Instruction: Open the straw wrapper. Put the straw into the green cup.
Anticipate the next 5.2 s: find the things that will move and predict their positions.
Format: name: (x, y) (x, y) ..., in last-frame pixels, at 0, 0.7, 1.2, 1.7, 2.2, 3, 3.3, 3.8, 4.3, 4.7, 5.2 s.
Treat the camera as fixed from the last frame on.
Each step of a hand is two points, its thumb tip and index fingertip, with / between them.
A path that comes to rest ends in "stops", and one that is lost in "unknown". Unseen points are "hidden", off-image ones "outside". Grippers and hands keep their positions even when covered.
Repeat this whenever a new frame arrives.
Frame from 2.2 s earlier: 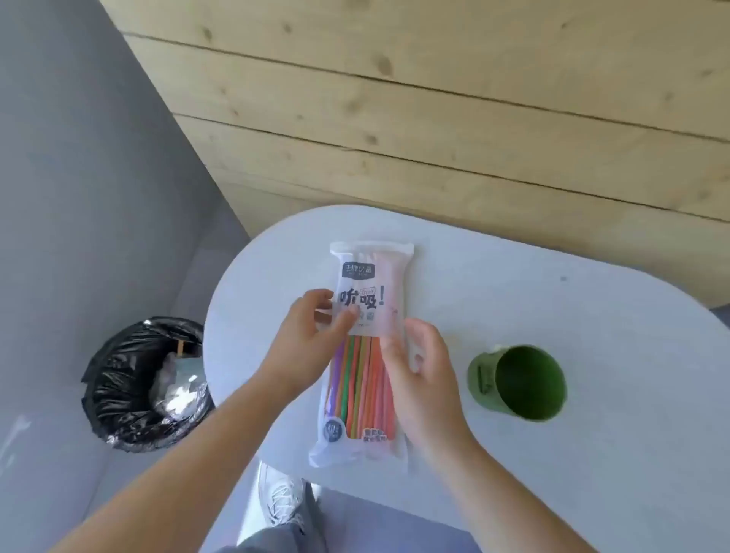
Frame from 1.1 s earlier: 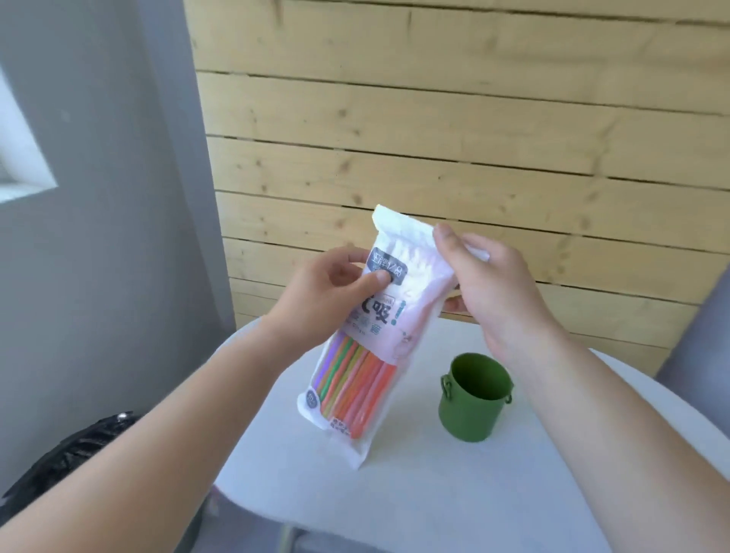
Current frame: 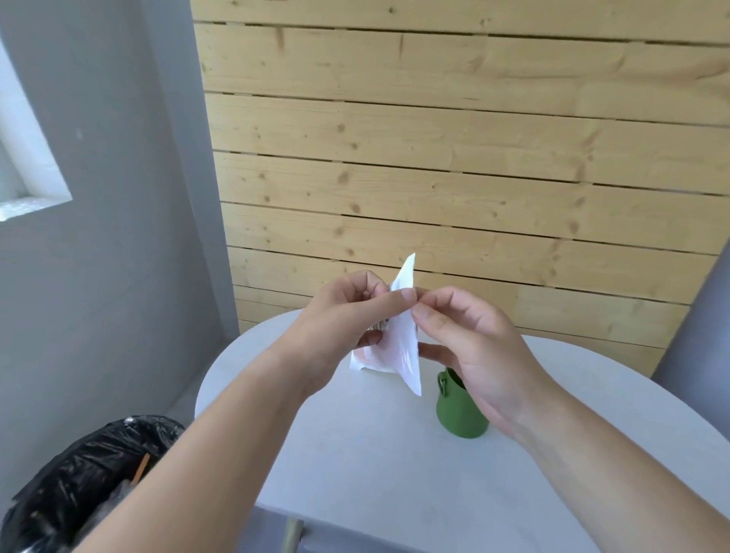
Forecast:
white plastic straw package: (391, 342) (391, 349) (393, 346) (400, 346) (400, 341) (410, 307) (399, 291) (339, 301) (376, 238) (412, 220) (355, 251)
left hand: (415, 297)/(385, 307) (413, 304)/(380, 314) (404, 302)/(406, 316) (404, 306)/(409, 320) (400, 304)/(402, 317) (389, 299)/(411, 381) (366, 281)/(403, 317) (333, 265)/(365, 269) (432, 247)/(422, 240) (476, 259)/(452, 240) (435, 283)/(432, 276)
right hand: (415, 310)/(409, 320) (411, 316)/(395, 326) (414, 313)/(394, 327) (420, 310)/(407, 329) (422, 303)/(424, 312) (468, 282)/(468, 298) (474, 276)/(476, 289) (439, 315)/(432, 305) (495, 314)/(442, 304) (491, 324)/(444, 310) (484, 310)/(449, 317)

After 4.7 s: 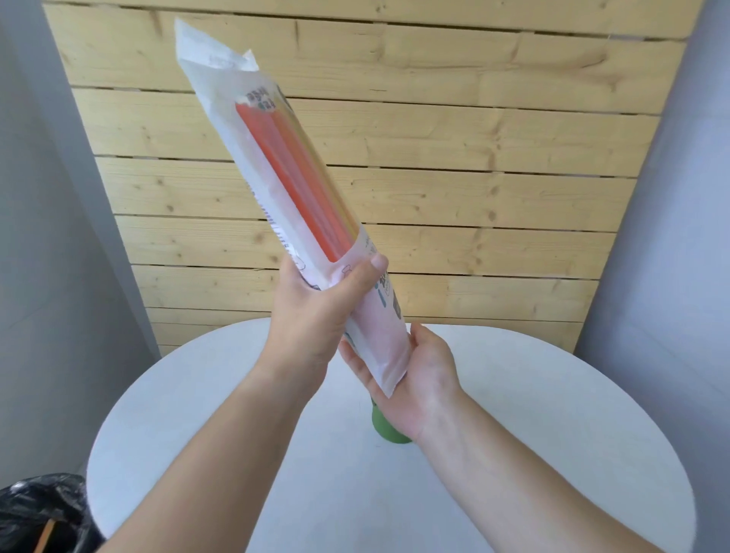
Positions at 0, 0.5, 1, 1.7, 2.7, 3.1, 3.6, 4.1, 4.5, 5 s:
white plastic straw package: (314, 222) (255, 262) (230, 289) (208, 319) (189, 335) (177, 347) (204, 352) (211, 354) (206, 349) (194, 347)
bunch of green, orange and pink straws: hidden hidden hidden (379, 321) (378, 313) (434, 311) (501, 308) (466, 317) (411, 326) (408, 328)
left hand: (376, 261)/(356, 241) (342, 289)/(344, 282) (310, 285)/(315, 287) (289, 293)/(296, 291) (268, 303)/(275, 305) (253, 316)/(263, 317) (278, 325)/(288, 325) (286, 327)/(296, 326) (275, 323)/(290, 322) (264, 317)/(280, 317)
right hand: (412, 324)/(364, 315) (403, 310)/(369, 322) (393, 306)/(384, 333) (409, 304)/(403, 319) (437, 285)/(449, 304) (503, 275)/(522, 292) (561, 250)/(577, 272) (485, 249)/(512, 263) (401, 270)/(430, 266) (399, 240)/(425, 239)

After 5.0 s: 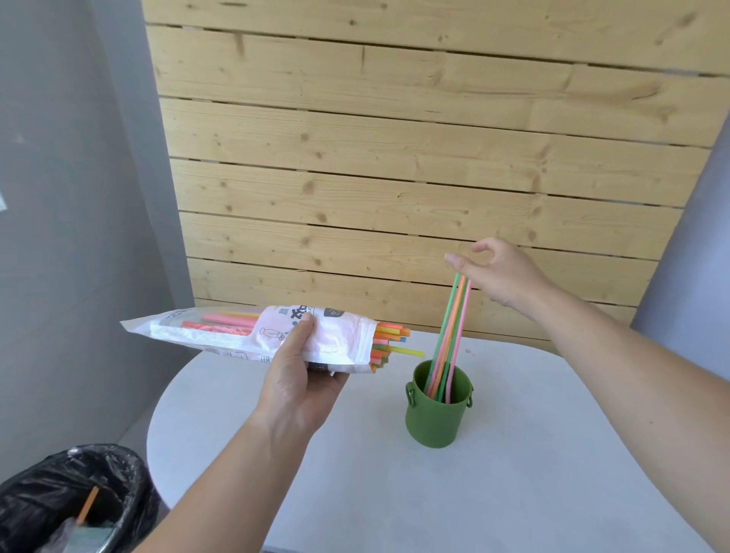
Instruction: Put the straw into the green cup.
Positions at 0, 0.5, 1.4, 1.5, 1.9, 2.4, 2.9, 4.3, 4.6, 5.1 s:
white plastic straw package: (257, 335) (272, 325) (263, 334) (266, 334) (251, 338) (234, 341) (239, 341) (255, 338) (254, 333) (269, 327)
bunch of green, orange and pink straws: (451, 336) (458, 312) (458, 312) (458, 312) (458, 312) (458, 312) (458, 312) hidden hidden hidden
bunch of red, yellow and blue straws: hidden (418, 340) (415, 335) (417, 340) (418, 328) (485, 315) (533, 350) (450, 331) (456, 331) (456, 331)
left hand: (320, 314)/(332, 315) (339, 308)/(348, 305) (330, 313)/(341, 313) (332, 314)/(343, 315) (316, 313)/(326, 315) (298, 316)/(310, 316) (306, 322)/(320, 323) (316, 321)/(329, 322) (317, 314)/(329, 315) (334, 315)/(349, 315)
right hand: (447, 252)/(469, 253) (429, 304)/(443, 347) (445, 314)/(441, 332) (436, 319)/(436, 335) (469, 309)/(467, 322) (552, 281)/(554, 297) (593, 307)/(598, 325) (434, 266)/(453, 243) (443, 285)/(455, 308) (413, 336)/(410, 348)

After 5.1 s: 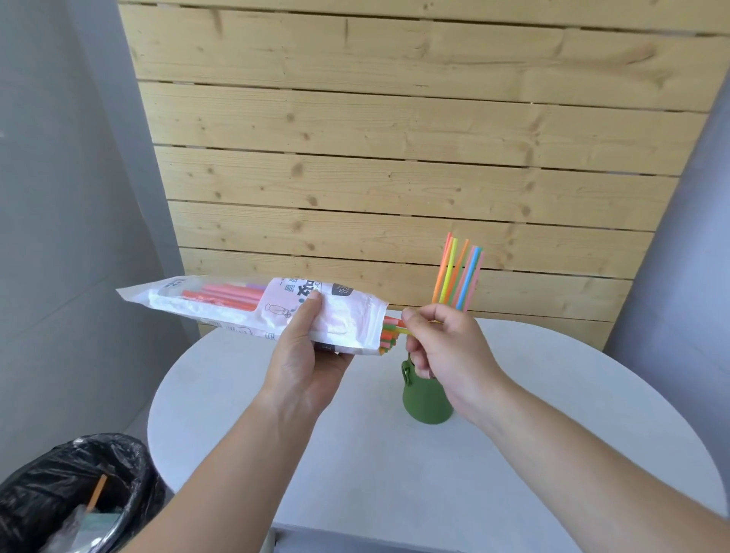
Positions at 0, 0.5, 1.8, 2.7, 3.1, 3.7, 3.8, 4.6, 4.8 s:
white plastic straw package: (260, 310) (253, 313) (241, 315) (246, 314) (242, 314) (260, 311) (258, 309) stops
bunch of orange, red and yellow straws: (395, 324) (402, 322) (507, 313) (424, 300) (432, 292) stops
left hand: (326, 296)/(341, 296) (316, 294)/(330, 297) (309, 293)/(322, 292) (310, 294)/(327, 297) (305, 290)/(321, 291) (327, 292)/(338, 292) stops
right hand: (405, 314)/(403, 326) (416, 312)/(421, 324) (545, 268)/(553, 273) (420, 259)/(437, 232) (470, 217)/(462, 209) (386, 305)/(380, 327) (392, 304)/(385, 326) (399, 304)/(401, 325) (404, 300)/(405, 324)

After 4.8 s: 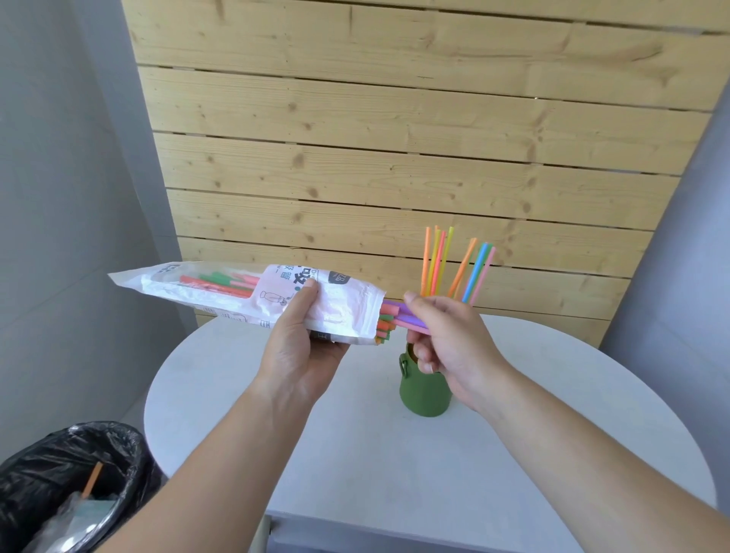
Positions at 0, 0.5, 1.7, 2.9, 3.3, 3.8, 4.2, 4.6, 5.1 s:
bunch of pink and purple straws: (399, 314) (404, 316) (478, 300) (466, 306) (439, 303) (438, 303) (447, 297) stops
left hand: (326, 280)/(336, 279) (321, 280)/(331, 280) (313, 286)/(325, 289) (322, 289)/(334, 290) (320, 290)/(333, 291) (321, 287)/(331, 289) (323, 283)/(337, 284) (330, 281)/(343, 283) (327, 282)/(337, 281)
right hand: (404, 292)/(404, 316) (415, 298)/(410, 318) (522, 275)/(537, 286) (463, 259)/(481, 265) (422, 261)/(445, 253) (430, 240)/(457, 215) (422, 278)/(430, 310) (393, 315)/(392, 332) (407, 307)/(405, 320)

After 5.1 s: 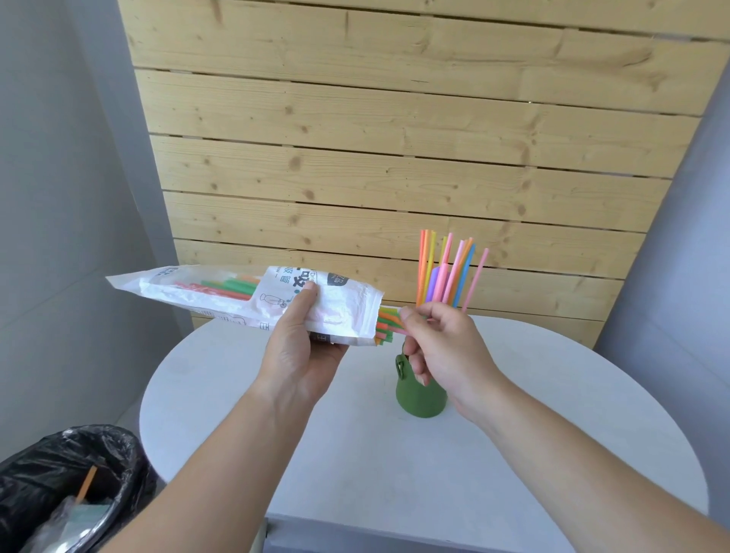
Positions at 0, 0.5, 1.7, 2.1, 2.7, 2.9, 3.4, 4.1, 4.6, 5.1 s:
white plastic straw package: (253, 300) (247, 303) (242, 312) (241, 312) (243, 310) (243, 310) (240, 310) (268, 286) stops
bunch of green, orange and pink straws: (390, 320) (396, 316) (514, 294) (524, 303) (469, 298) (452, 296) (443, 295) stops
left hand: (324, 283)/(333, 283) (318, 284)/(329, 282) (310, 292)/(318, 291) (308, 291)/(318, 293) (309, 290)/(319, 291) (310, 290)/(319, 290) (307, 288)/(319, 288) (342, 284)/(352, 279) (334, 285)/(344, 281) (336, 283)/(343, 278)
right hand: (403, 308)/(401, 321) (415, 302)/(416, 316) (582, 248)/(584, 265) (577, 254)/(585, 269) (476, 251)/(494, 252) (443, 245)/(454, 237) (434, 246)/(456, 207) (408, 318)/(404, 344) (408, 320)/(403, 339) (395, 324)/(394, 341)

